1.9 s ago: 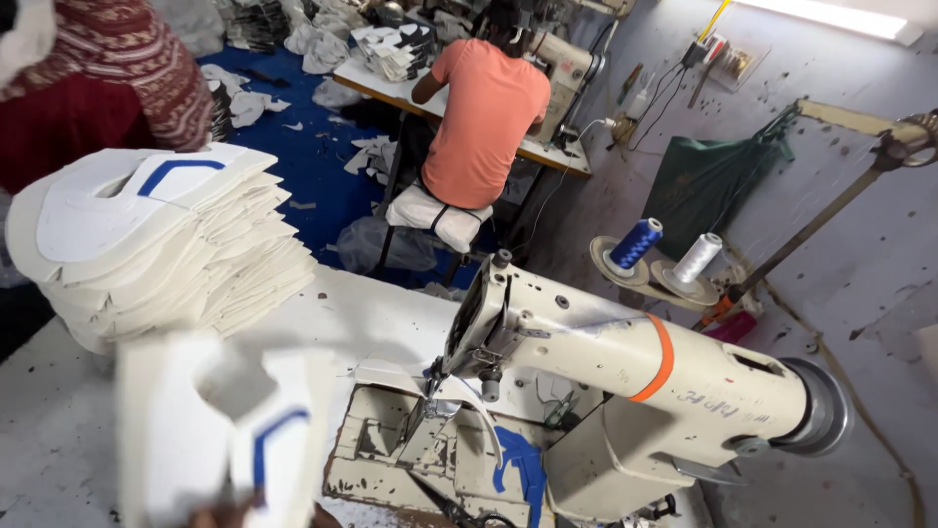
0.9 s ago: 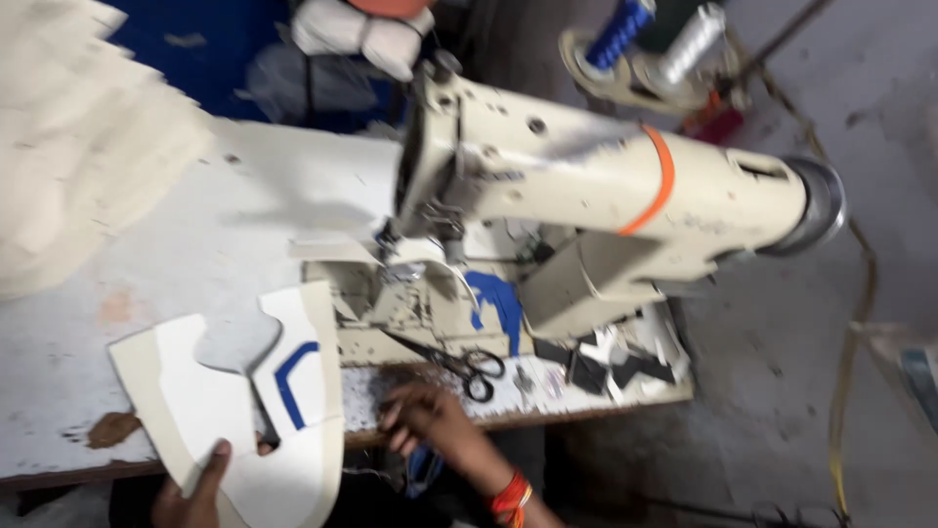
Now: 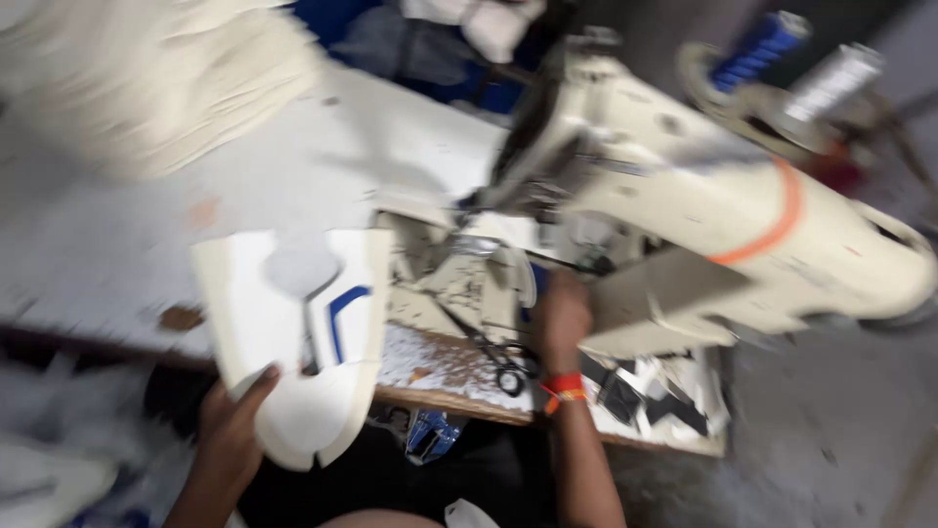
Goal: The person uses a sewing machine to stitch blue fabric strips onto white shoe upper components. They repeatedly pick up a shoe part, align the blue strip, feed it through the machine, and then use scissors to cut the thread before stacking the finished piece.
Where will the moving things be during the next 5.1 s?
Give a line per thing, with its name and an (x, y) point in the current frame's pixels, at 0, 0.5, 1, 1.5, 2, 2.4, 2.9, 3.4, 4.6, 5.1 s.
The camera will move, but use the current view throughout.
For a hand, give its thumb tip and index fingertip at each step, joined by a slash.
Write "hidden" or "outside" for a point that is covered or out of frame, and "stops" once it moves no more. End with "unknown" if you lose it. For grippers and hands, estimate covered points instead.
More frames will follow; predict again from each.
white shoe upper: (298, 352) (295, 346) (290, 357) (285, 358) (316, 357) (319, 355) (341, 348) (345, 344) (379, 353) (375, 295)
blue fabric strip: hidden (438, 336) (268, 325) (268, 324) (302, 328) (316, 332) (341, 310) (349, 306) (423, 332) (420, 275)
left hand: (273, 373)/(272, 355) (273, 378)/(273, 362) (273, 375)/(282, 362) (284, 380)/(285, 361) (300, 386)/(300, 366) (313, 388)/(307, 360) (341, 374)/(350, 357) (346, 372)/(356, 352) (370, 348)/(400, 342) (379, 276)/(401, 276)
right hand: (553, 291)/(555, 278) (451, 378)/(446, 350) (283, 358)/(268, 332) (283, 359)/(268, 337) (315, 319)/(320, 275) (319, 331)/(308, 308) (347, 319)/(335, 294) (353, 317)/(341, 290) (439, 333)/(454, 294) (440, 279)/(457, 246)

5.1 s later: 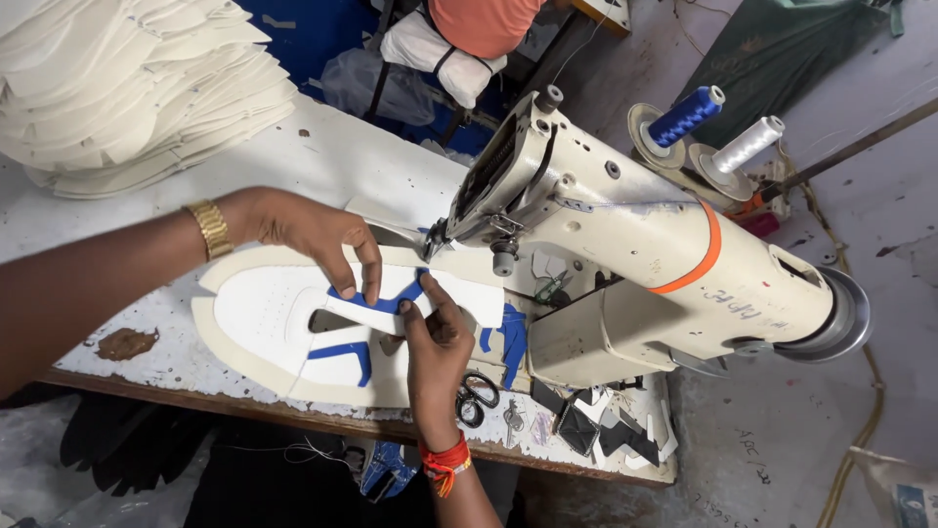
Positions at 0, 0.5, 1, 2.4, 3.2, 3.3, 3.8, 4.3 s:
white shoe upper: (344, 323) (347, 302) (336, 296) (387, 314) (427, 322) (436, 324) (441, 314) (448, 302)
blue fabric strip: (388, 304) (391, 291) (385, 285) (419, 258) (424, 258) (424, 255) (426, 257) (429, 236)
left hand: (349, 304)/(370, 304) (352, 286)/(372, 290) (346, 274)/(369, 279) (392, 289)/(406, 280) (420, 307)/(432, 290) (422, 305)/(432, 288) (425, 305)/(436, 284) (425, 272)/(421, 262)
right hand: (407, 308)/(424, 277) (412, 296)/(427, 269) (408, 290)/(422, 264) (423, 315)/(428, 270) (508, 358)/(494, 332) (511, 352)/(498, 326) (469, 357)/(482, 333) (477, 322)/(490, 301)

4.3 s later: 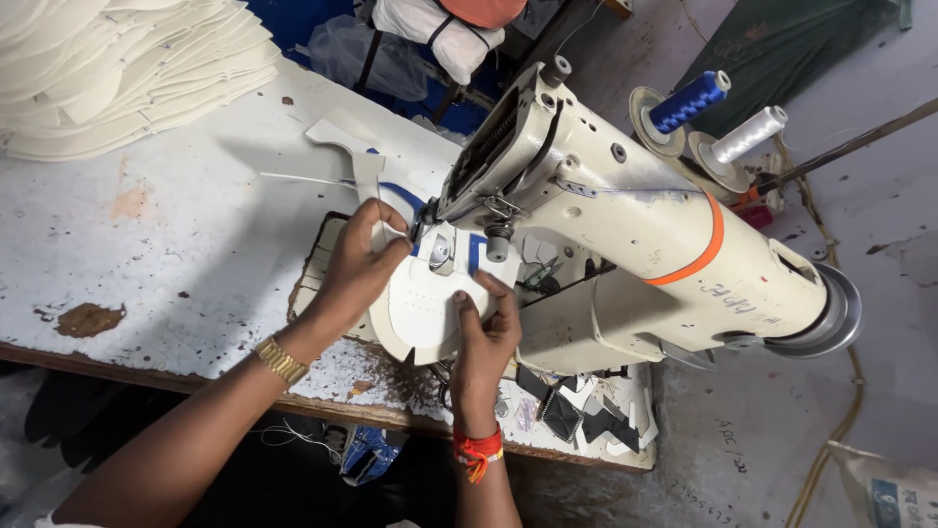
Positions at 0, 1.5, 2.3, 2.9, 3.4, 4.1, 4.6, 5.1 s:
white shoe upper: (432, 279) (378, 235) (409, 241) (402, 250) (383, 265) (400, 267) (403, 264) (393, 237)
blue fabric strip: (413, 208) (384, 208) (380, 201) (339, 272) (370, 273) (392, 285) (400, 272) (408, 249)
left hand: (408, 246)/(404, 235) (323, 243)/(324, 237) (270, 197)/(253, 169) (404, 240)/(408, 221) (394, 245)/(397, 221) (393, 258)/(387, 223) (387, 280)/(380, 232) (387, 231)/(387, 194)
right hand: (462, 300)/(476, 278) (362, 385)/(378, 332) (385, 402)/(390, 351) (445, 356)/(457, 301) (428, 299)/(418, 247) (400, 303)/(416, 238) (418, 311)/(417, 262) (426, 278)/(419, 228)

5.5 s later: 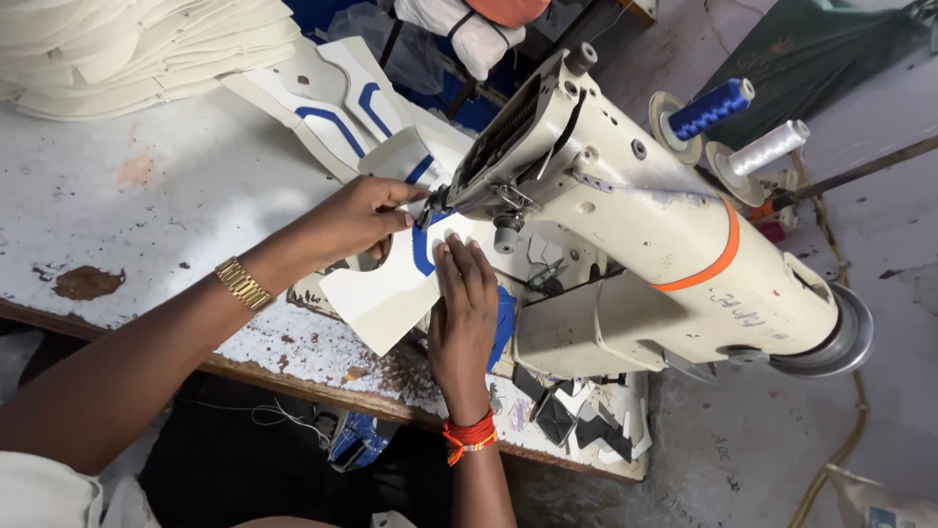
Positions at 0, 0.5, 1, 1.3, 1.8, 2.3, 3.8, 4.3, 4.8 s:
white shoe upper: (410, 242) (418, 227) (421, 215) (434, 226) (439, 203) (454, 243) stops
white shoe upper: hidden hidden hidden hidden hidden outside (214, 367) (256, 343) (264, 323)
blue fabric strip: (421, 242) (419, 242) (421, 237) (424, 229) (452, 281) (478, 329) stops
left hand: (413, 220)/(429, 197) (406, 255)/(395, 205) (413, 231)/(412, 192) (425, 217)/(434, 194) (406, 206)/(416, 167) outside (160, 397)/(184, 377) (225, 373)/(228, 367) (244, 361)/(236, 336)
right hand: (447, 301)/(439, 242) (446, 293)/(439, 244) (445, 284)/(447, 234) (442, 285)/(451, 235) (439, 304)/(452, 242) (399, 382)/(418, 350) (271, 383)/(268, 373) (362, 371)/(353, 356) (510, 364)/(512, 354)

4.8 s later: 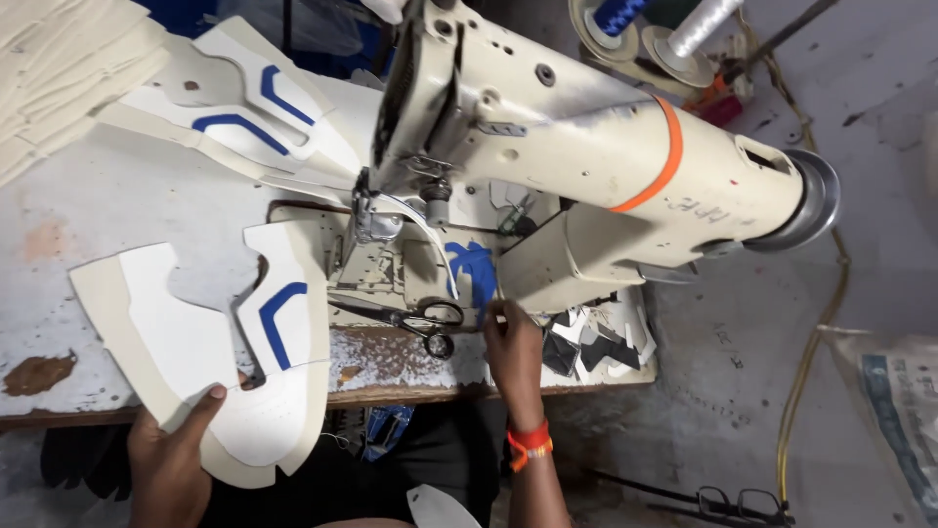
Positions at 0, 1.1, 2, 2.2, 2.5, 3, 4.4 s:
white shoe upper: (227, 352) (217, 354) (205, 381) (206, 382) (205, 382) (226, 368) (250, 367)
blue fabric strip: hidden (473, 280) (178, 358) (173, 358) (173, 355) (210, 340) (247, 323)
left hand: (218, 395)/(203, 372) (205, 396)/(199, 374) (196, 404)/(201, 380) (196, 404)/(199, 382) (209, 405)/(200, 382) (226, 401)/(215, 379) (265, 401)/(266, 370)
right hand: (485, 318)/(485, 308) (477, 310)/(482, 299) (201, 378)/(182, 360) (195, 379)/(176, 362) (195, 376)/(177, 359) (241, 349)/(242, 314) (248, 338)/(236, 316)

